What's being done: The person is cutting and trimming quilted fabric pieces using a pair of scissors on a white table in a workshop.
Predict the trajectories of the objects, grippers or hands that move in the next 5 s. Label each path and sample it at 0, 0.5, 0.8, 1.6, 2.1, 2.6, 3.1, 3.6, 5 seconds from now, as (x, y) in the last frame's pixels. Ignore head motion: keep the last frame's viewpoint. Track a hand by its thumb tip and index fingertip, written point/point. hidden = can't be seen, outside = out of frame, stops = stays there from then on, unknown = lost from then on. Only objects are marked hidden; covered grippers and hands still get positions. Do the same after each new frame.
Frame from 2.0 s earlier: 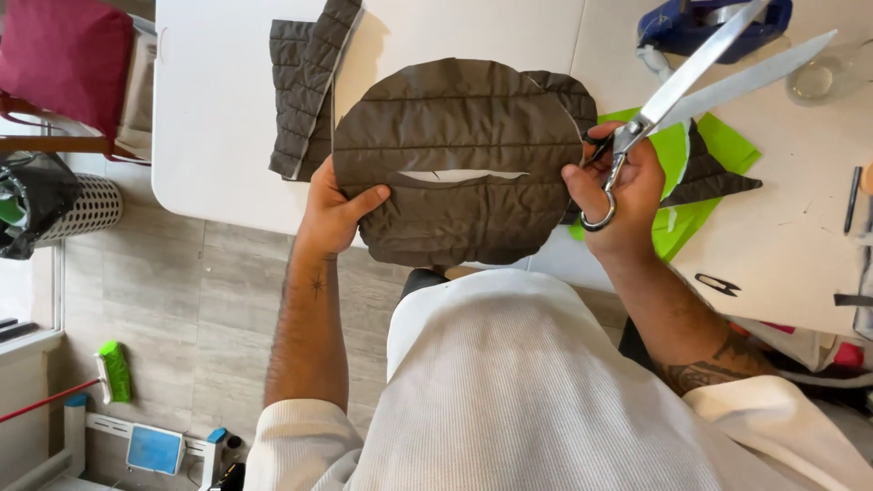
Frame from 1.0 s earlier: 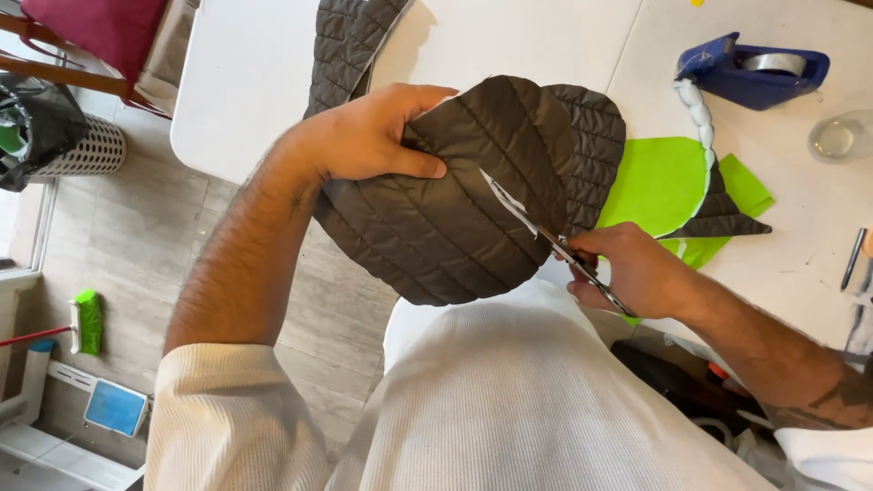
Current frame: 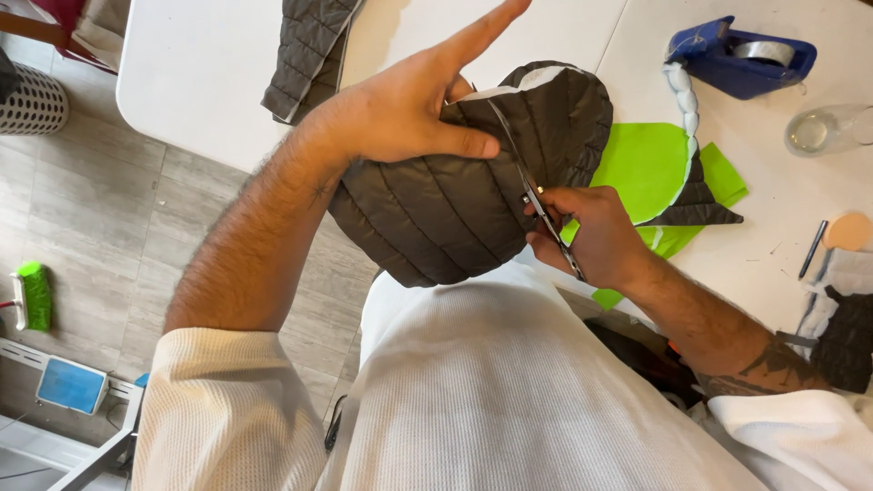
large metal scissors: (532, 194) (533, 192) (532, 190) (533, 191) (542, 189) (624, 164) (624, 158) (627, 162) (600, 185)
rounded brown quilted piece with long slit: (457, 191) (465, 174) (465, 176) (466, 176) (498, 147) (548, 78) (519, 72) (513, 76) (661, 138)
left hand: (492, 149)/(521, 3) (495, 123)/(526, 5) (498, 129)/(522, 3) (491, 143)/(529, 5) (451, 151)/outside (442, 110)/(407, 13) (456, 126)/(431, 21) (449, 129)/(424, 22) (665, 113)/(684, 23)
right hand: (529, 236)/(528, 217) (528, 235)/(526, 218) (528, 235)/(526, 220) (530, 235)/(531, 223) (535, 235)/(533, 224) (583, 209)/(582, 192) (589, 202)/(596, 184) (589, 197)/(595, 185) (562, 220)/(571, 212)

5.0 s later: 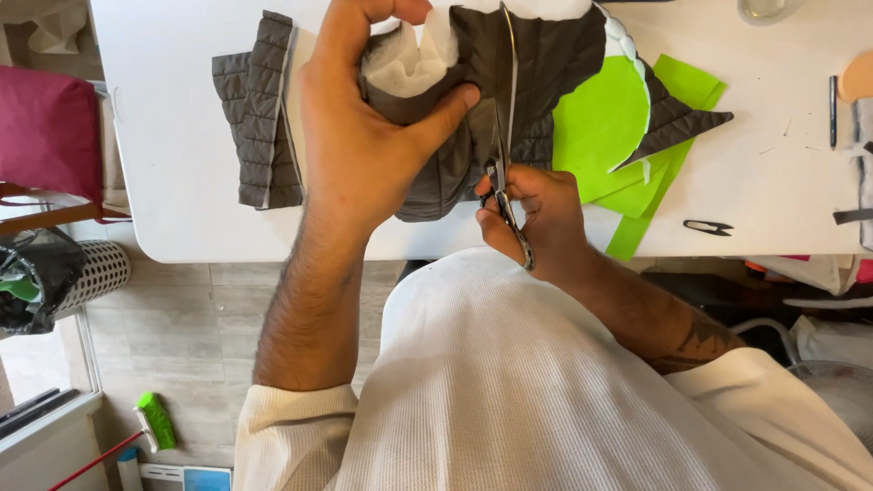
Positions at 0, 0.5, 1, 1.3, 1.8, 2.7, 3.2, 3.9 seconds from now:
large metal scissors: (498, 166) (501, 165) (507, 170) (514, 180) (516, 187) stops
rounded brown quilted piece with long slit: (471, 123) (469, 131) (460, 154) (455, 160) (450, 166) stops
left hand: (471, 98)/(415, 30) (473, 102)/(419, 34) (470, 117)/(427, 36) (454, 121)/(417, 50) (442, 140)/(423, 65) (442, 141)/(424, 53) stops
right hand: (480, 212)/(483, 202) (484, 210)/(487, 199) (501, 220)/(502, 206) (516, 229)/(512, 212) (521, 237)/(519, 218) stops

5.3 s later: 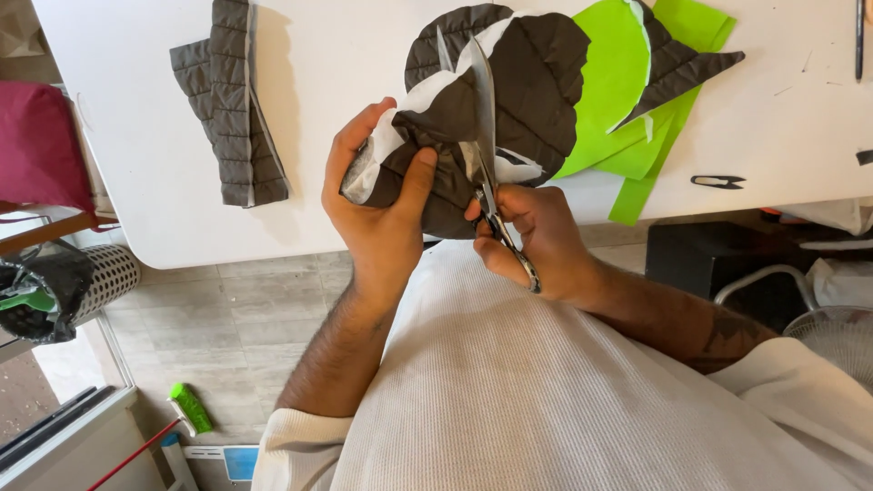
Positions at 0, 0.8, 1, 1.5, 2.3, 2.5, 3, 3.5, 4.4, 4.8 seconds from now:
large metal scissors: (486, 184) (485, 189) (484, 191) (472, 194) (470, 195) (470, 195) (485, 203) (518, 212) (545, 238) (537, 244)
rounded brown quilted piece with long slit: (464, 130) (450, 140) (437, 143) (432, 152) (419, 160) (416, 161) (373, 184) (375, 137) (397, 174) (396, 173)
left hand: (424, 151)/(386, 108) (423, 159)/(381, 115) (438, 192)/(359, 92) (401, 139)/(358, 74) (398, 144)/(346, 81) (397, 145)/(346, 84) (393, 137)/(349, 83) (288, 106)/(254, 78) (348, 196)/(332, 182) (349, 194)/(333, 180)
right hand: (478, 240)/(472, 224) (477, 243)/(474, 229) (482, 241)/(479, 227) (485, 246)/(474, 230) (479, 244)/(472, 232) (479, 245)/(472, 233) (503, 254)/(489, 238) (530, 252)/(523, 233) (554, 268)/(551, 242) (552, 272)/(555, 254)

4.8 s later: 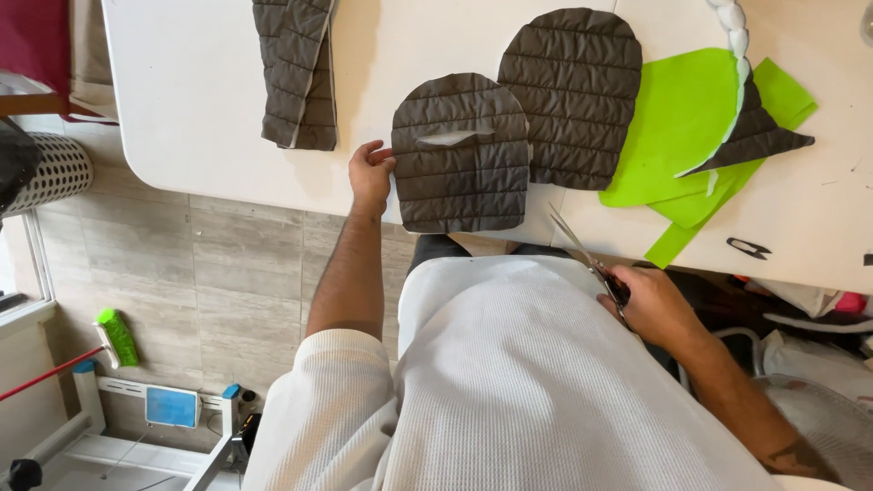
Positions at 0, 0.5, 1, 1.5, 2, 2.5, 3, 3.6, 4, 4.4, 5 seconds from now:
large metal scissors: (593, 266) (593, 266) (599, 262) (600, 267) (612, 251) (616, 254) (679, 315) (691, 263) (656, 273) (662, 290) (693, 181)
rounded brown quilted piece with long slit: (460, 155) (460, 155) (460, 156) (460, 157) (415, 147) (421, 114) (436, 100) stops
rounded brown quilted piece: (570, 98) (570, 98) (570, 98) (570, 98) (570, 98) (570, 98) (572, 98) (625, 69) (563, 131) (567, 116) (589, 164)
left hand: (394, 162)/(381, 141) (409, 144)/(390, 129) (409, 144)/(391, 131) (409, 143)/(395, 135) (354, 126)/(346, 107) (431, 119)/(415, 79) (558, 31)/outside (572, 126)/(582, 122) (536, 166)/(539, 160) (551, 91)/(558, 87) (533, 168)/(547, 152)
right hand: (602, 297)/(608, 280) (603, 299)/(611, 283) (605, 295)/(617, 286) (606, 300)/(618, 289) (601, 282)/(616, 265) (601, 281)/(617, 270) (661, 338)/(668, 323) (680, 299)/(684, 290) (643, 298)/(654, 288) (645, 311)/(655, 307) (635, 223)/(681, 172)

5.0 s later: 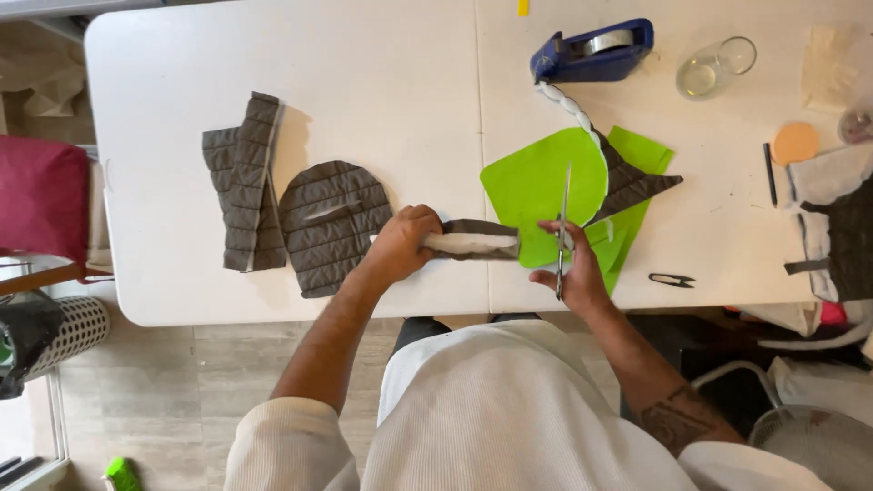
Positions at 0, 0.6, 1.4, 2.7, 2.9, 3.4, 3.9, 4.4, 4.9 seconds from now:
large metal scissors: (562, 235) (490, 187) (513, 164) (485, 181) (484, 179) (481, 175) (432, 272) (426, 247) (429, 244)
rounded brown quilted piece: (461, 240) (396, 256) (376, 214) (348, 214) (343, 208) (328, 204) (300, 197) (321, 203) (322, 208)
left hand: (431, 250)/(438, 236) (314, 246)/(259, 220) (356, 221)/(339, 200) (357, 229)/(334, 220) (358, 231)/(331, 215) (338, 223)/(318, 211) (314, 216)/(293, 205) (336, 224)/(314, 214) (339, 226)/(314, 215)
right hand: (528, 279)/(552, 229) (466, 232)/(474, 197) (462, 189)/(488, 163) (436, 215)/(463, 187) (433, 211)/(461, 185) (436, 212)/(459, 185) (421, 301)/(428, 293) (420, 282)/(418, 259) (423, 280)/(424, 262)

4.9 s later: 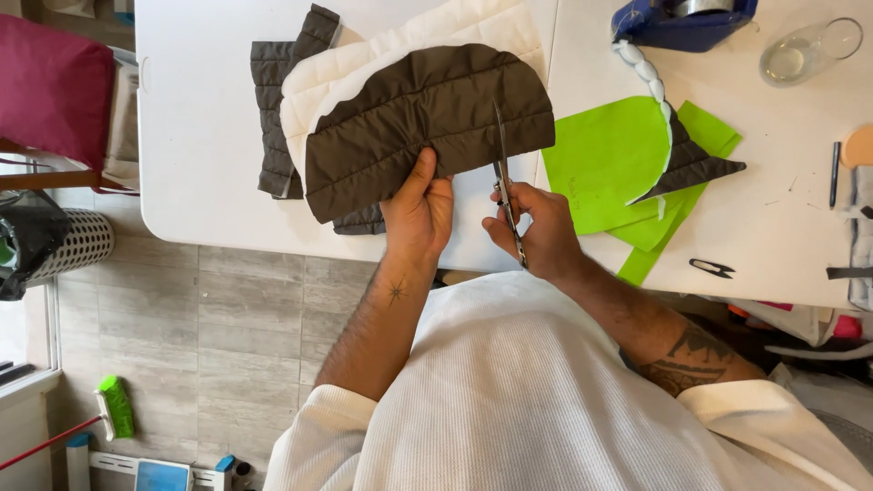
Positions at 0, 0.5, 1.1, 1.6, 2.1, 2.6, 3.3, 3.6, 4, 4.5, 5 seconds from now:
large metal scissors: (502, 184) (502, 181) (507, 214) (592, 116) outside (697, 110) (528, 254) (527, 252) (529, 237) (520, 246) (523, 248)
rounded brown quilted piece: (423, 116) (424, 115) (424, 110) (462, 147) (575, 151) (509, 182) (489, 199) (494, 184) (482, 189) stops
left hand: (424, 145)/(401, 128) (425, 146)/(403, 128) (418, 142)/(397, 126) (464, 177)/(440, 152) (477, 171)/(468, 109) (452, 170)/(444, 129) (493, 176)/(496, 141) (501, 181)/(497, 151) (504, 220)/(496, 175) (505, 250)/(503, 202) (500, 237)/(504, 206)
right hand: (489, 221)/(493, 203) (490, 220)/(494, 208) (492, 236)/(498, 220) (543, 155)/(575, 112) (630, 69)/(649, 16) (648, 140)/(665, 124) (522, 283)/(521, 275) (519, 272)/(519, 269) (519, 263)/(519, 260) (504, 263)/(507, 261) (507, 265)/(510, 263)

